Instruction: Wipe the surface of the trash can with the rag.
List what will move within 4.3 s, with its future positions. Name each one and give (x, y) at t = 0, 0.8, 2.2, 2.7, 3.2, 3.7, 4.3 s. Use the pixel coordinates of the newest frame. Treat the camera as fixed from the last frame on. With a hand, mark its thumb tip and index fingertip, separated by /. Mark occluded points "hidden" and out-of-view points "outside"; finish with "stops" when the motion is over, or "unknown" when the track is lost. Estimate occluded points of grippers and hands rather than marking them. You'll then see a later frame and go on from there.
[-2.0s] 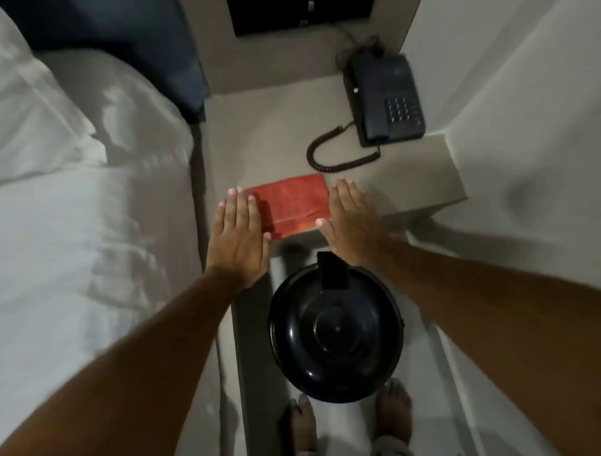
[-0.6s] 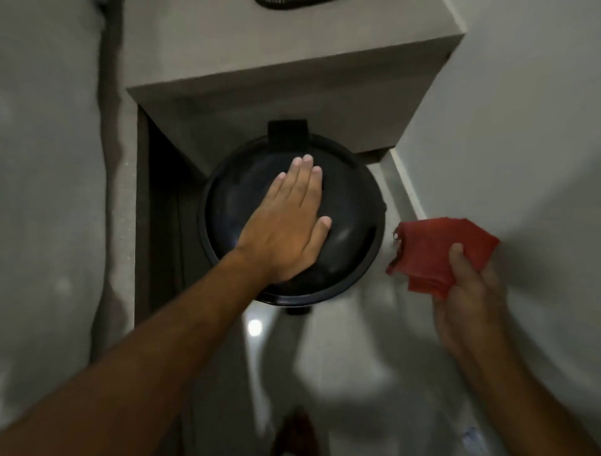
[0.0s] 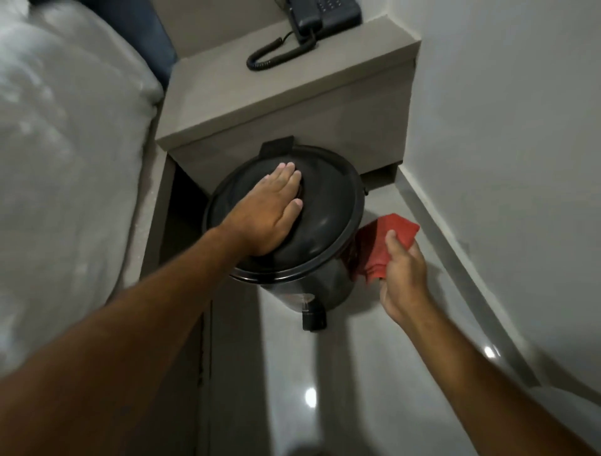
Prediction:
red rag: (380, 244) (401, 235) (360, 273) (345, 218) (347, 252) (341, 230) (358, 253)
black pedal trash can: (289, 230) (288, 242) (276, 244) (296, 246) (287, 233) (280, 232) (286, 223)
left hand: (298, 201)/(295, 172) (280, 215)/(260, 165) (236, 235)/(225, 171) (247, 260)/(254, 173) (267, 266)/(280, 192) (273, 253)/(277, 176) (316, 253)/(307, 180)
right hand: (388, 232)/(386, 224) (413, 212)/(408, 208) (355, 268)/(349, 277) (298, 206)/(311, 182) (333, 247)/(335, 238) (330, 219)/(323, 213) (313, 279)/(344, 253)

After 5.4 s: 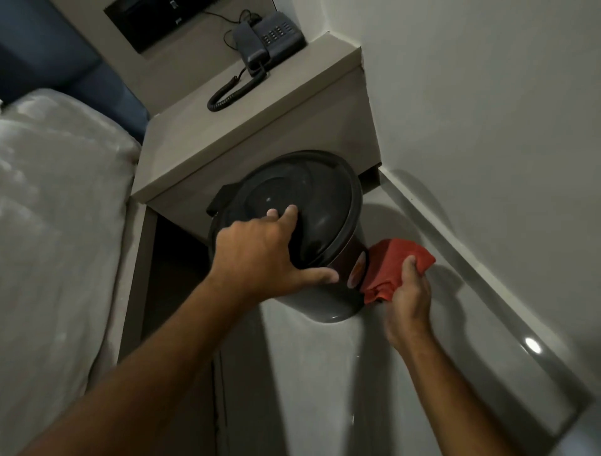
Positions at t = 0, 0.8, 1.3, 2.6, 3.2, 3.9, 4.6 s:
red rag: (394, 267) (399, 262) (389, 246) (375, 260) (355, 231) (348, 301) (334, 216)
black pedal trash can: (296, 235) (303, 240) (291, 261) (272, 260) (282, 259) (291, 252) (261, 258)
left hand: (338, 275)/(294, 198) (288, 309)/(287, 221) (247, 257)/(215, 251) (201, 279)/(188, 253) (218, 277)/(206, 255) (225, 266)/(207, 267) (203, 265)/(182, 259)
right hand: (408, 256)/(394, 253) (410, 249)/(394, 244) (398, 222)/(380, 227) (361, 259)/(360, 278) (352, 238)/(350, 251) (276, 320)/(316, 289) (323, 215)/(325, 222)

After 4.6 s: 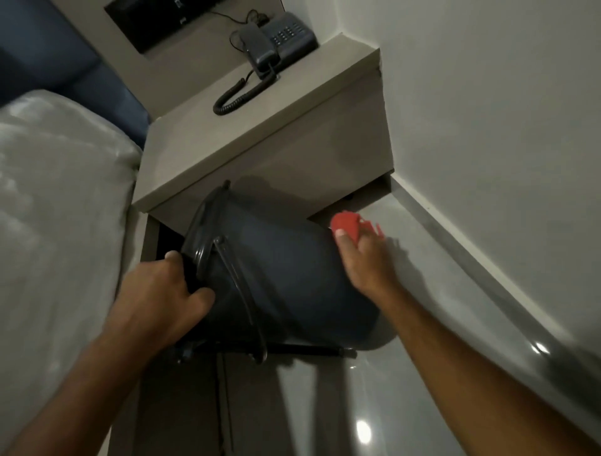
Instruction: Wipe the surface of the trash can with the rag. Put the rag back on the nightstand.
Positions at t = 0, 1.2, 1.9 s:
red rag: (350, 227) (416, 132) outside
black pedal trash can: (280, 277) (262, 236) outside
left hand: (213, 283)/(189, 276) (281, 325)/(272, 302) outside/(59, 37)
right hand: (340, 227)/(340, 233) (477, 37)/(451, 28) outside

